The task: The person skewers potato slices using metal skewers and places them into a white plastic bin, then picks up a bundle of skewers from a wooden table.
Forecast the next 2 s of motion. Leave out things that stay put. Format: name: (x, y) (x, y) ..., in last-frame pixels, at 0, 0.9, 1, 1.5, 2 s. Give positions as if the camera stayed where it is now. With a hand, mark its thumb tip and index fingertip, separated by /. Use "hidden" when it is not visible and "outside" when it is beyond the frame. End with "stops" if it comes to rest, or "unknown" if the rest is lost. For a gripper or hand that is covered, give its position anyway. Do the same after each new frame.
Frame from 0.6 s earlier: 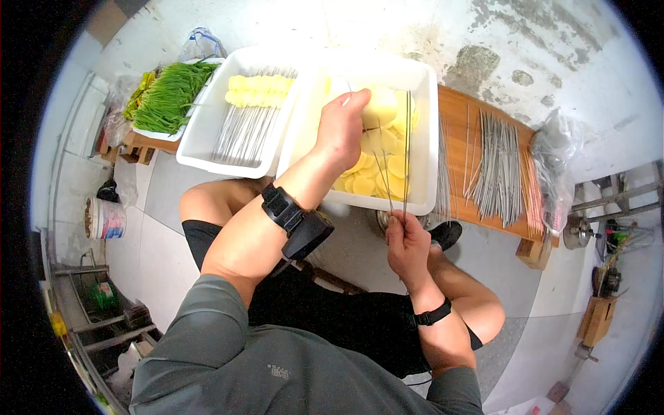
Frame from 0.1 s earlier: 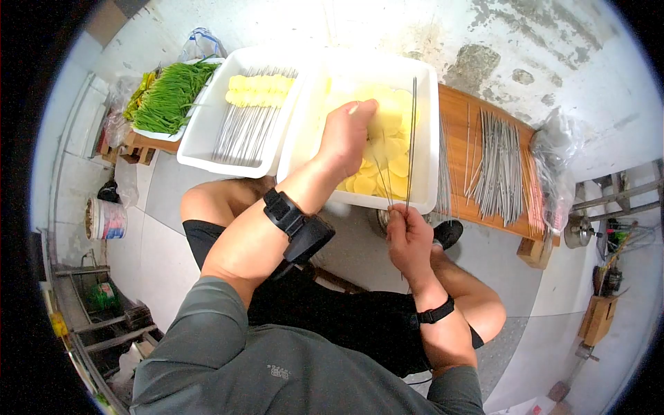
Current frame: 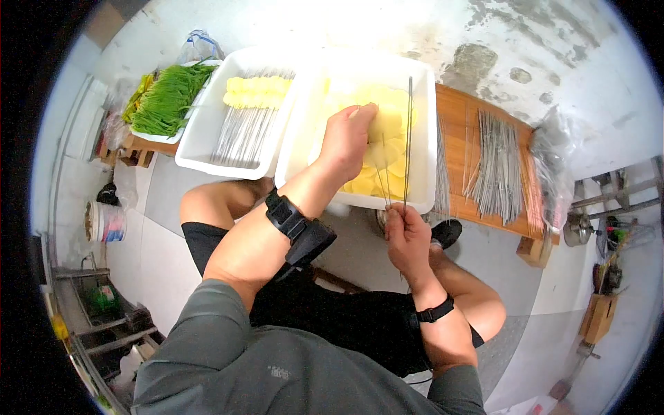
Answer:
metal skewers threaded with potato slices: (382, 133) (362, 128) (339, 84) (271, 76) (282, 98)
small bunch of bare metal skewers: (408, 154) (395, 161) (399, 154) (419, 123) (439, 120)
left hand: (371, 104)/(380, 113) (370, 122)/(366, 124) (342, 89)/(336, 95) (273, 78)/(272, 79) (286, 95)/(284, 93)
right hand: (391, 210)/(388, 208) (383, 202)/(376, 204) (388, 196)/(380, 198) (400, 165)/(393, 168) (419, 156)/(412, 157)

